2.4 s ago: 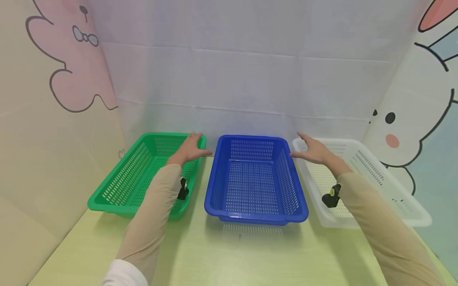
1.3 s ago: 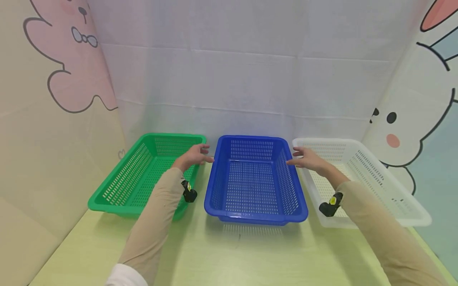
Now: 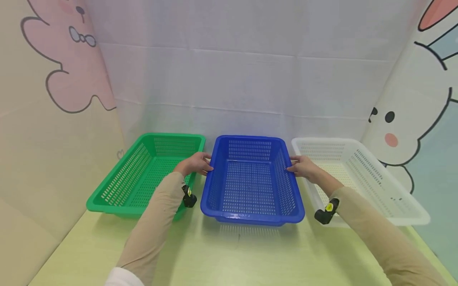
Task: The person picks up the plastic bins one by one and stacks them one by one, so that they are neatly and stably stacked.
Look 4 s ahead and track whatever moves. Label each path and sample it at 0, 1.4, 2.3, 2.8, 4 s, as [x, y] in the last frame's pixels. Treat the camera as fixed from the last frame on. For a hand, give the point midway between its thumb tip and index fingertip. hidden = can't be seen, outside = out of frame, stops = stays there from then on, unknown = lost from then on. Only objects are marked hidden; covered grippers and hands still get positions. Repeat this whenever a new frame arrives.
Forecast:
blue plastic basket: [250, 180] [246, 169] [225, 147] [202, 141] [165, 145]
left hand: [211, 163] [204, 151] [179, 130] [154, 122] [118, 127]
right hand: [287, 164] [286, 153] [272, 135] [250, 129] [214, 133]

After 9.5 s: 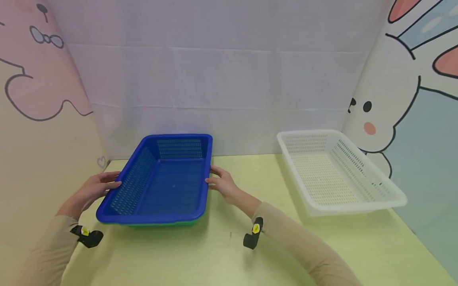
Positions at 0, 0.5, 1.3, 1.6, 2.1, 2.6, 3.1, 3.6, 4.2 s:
blue plastic basket: [165, 178] [177, 177] [198, 176] [205, 175] [211, 174] stops
green plastic basket: [157, 223] [172, 223] [195, 221] [202, 219] [209, 218] stops
left hand: [120, 178] [133, 176] [154, 175] [161, 173] [167, 173] [167, 173] [167, 173] [168, 170] [204, 156]
right hand: [205, 172] [218, 172] [239, 171] [245, 170] [251, 169] [252, 169] [253, 170] [259, 169] [282, 156]

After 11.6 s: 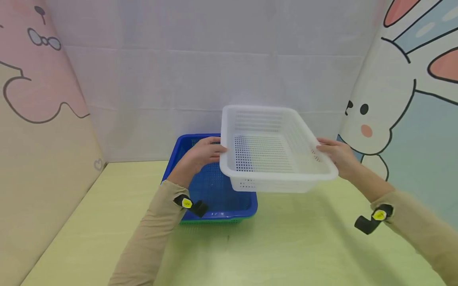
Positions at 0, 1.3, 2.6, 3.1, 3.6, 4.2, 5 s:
blue plastic basket: [210, 180] [210, 180] [210, 180] [210, 180] [210, 180] [207, 218] [206, 217]
white plastic basket: [270, 149] [213, 150] [207, 164] [209, 176] stops
left hand: [224, 144] [162, 148] [156, 165] [151, 169] [159, 171] [163, 169] [165, 169]
right hand: [313, 142] [261, 140] [251, 157] [254, 166] [252, 169] stops

